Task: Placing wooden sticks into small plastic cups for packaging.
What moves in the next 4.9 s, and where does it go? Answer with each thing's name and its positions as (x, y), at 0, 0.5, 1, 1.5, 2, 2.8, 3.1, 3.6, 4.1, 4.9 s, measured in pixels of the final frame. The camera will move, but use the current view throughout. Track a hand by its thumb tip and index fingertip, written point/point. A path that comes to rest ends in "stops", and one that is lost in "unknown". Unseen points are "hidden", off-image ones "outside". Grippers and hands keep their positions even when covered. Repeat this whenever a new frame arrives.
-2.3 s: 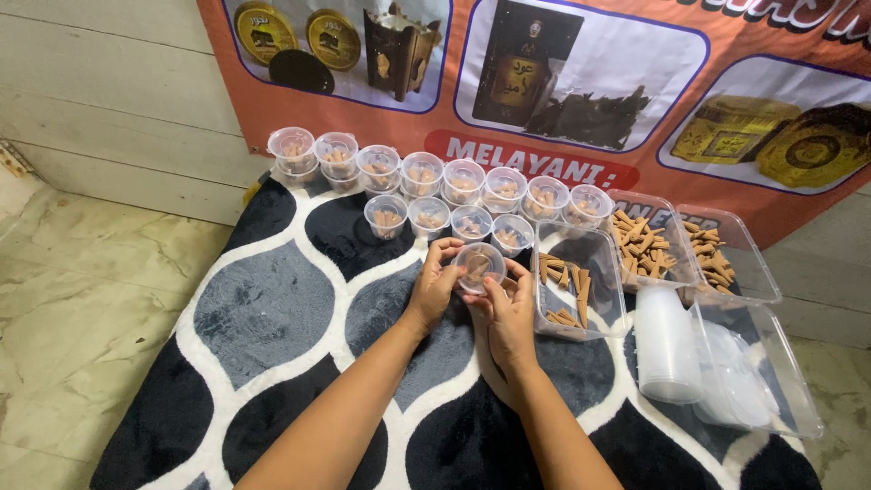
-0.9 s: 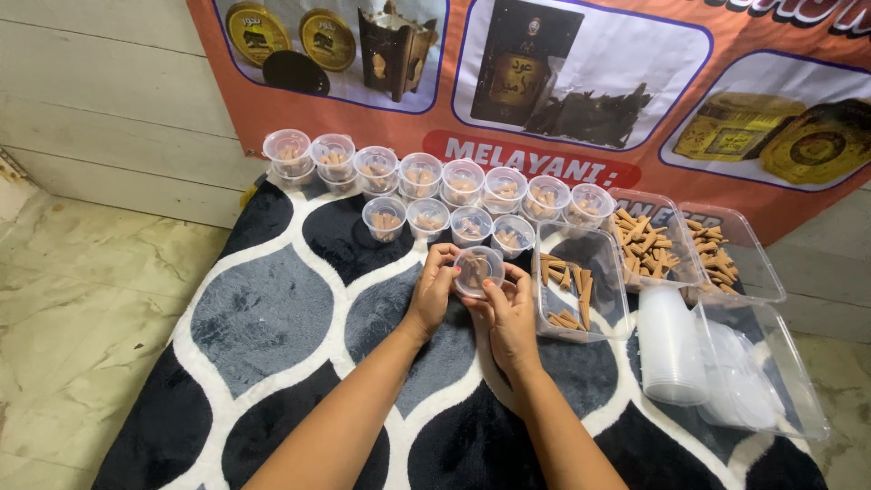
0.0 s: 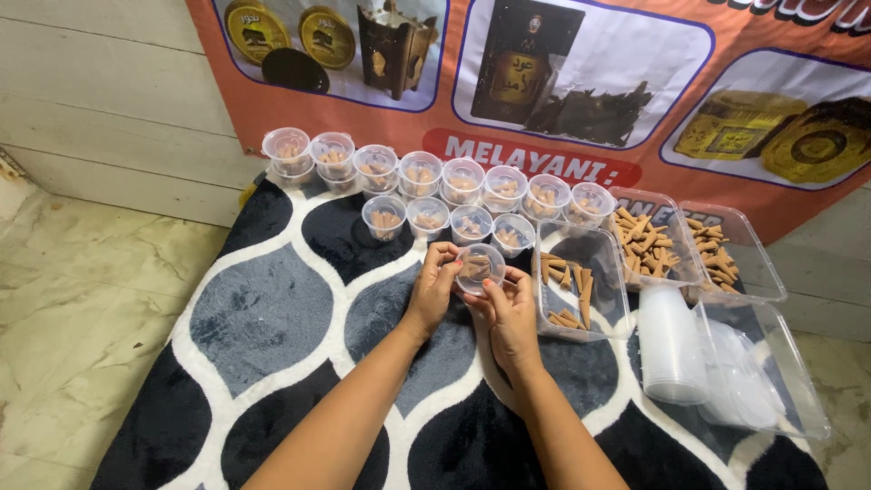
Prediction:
left hand: (459, 260)/(461, 253) (459, 264)/(459, 256) (455, 258)/(461, 252) (459, 266)/(457, 256) (462, 270)/(459, 254) (468, 276)/(462, 250) (463, 268)/(468, 251) stops

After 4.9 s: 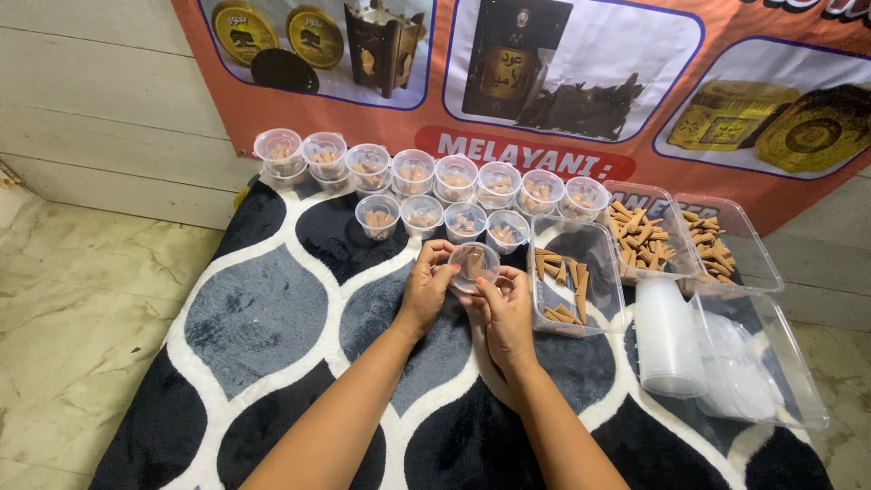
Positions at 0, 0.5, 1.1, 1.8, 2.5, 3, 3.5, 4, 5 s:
left hand: (457, 266)/(455, 251) (463, 272)/(458, 249) (471, 279)/(464, 251) (468, 280)/(458, 251) (462, 275)/(457, 242) (461, 262)/(471, 253) (465, 273)/(459, 253) (462, 277)/(453, 249) (459, 266)/(472, 260)

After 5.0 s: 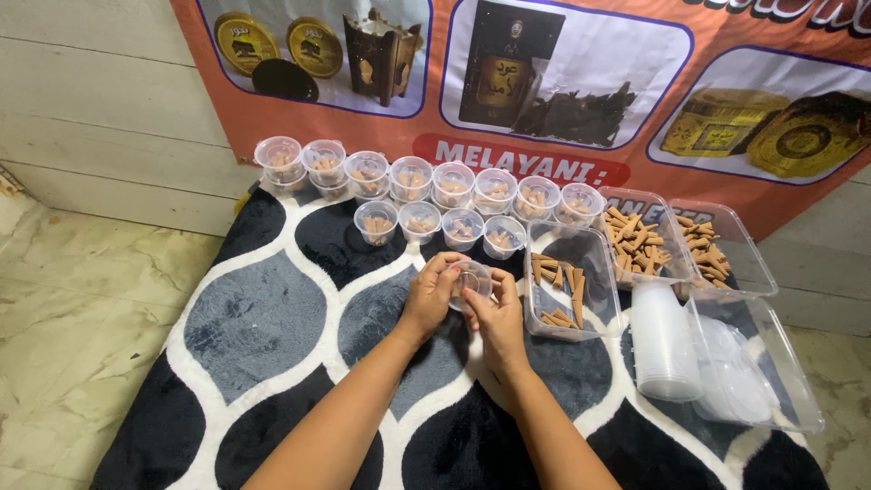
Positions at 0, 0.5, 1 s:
small clear lidded plastic cup of brown sticks: (468, 283) (470, 279) (333, 228)
left hand: (457, 270)/(470, 264) (481, 317)/(472, 253) (360, 236)/(298, 224)
right hand: (464, 287)/(481, 274) (488, 274)/(482, 271) (475, 278)/(472, 275)

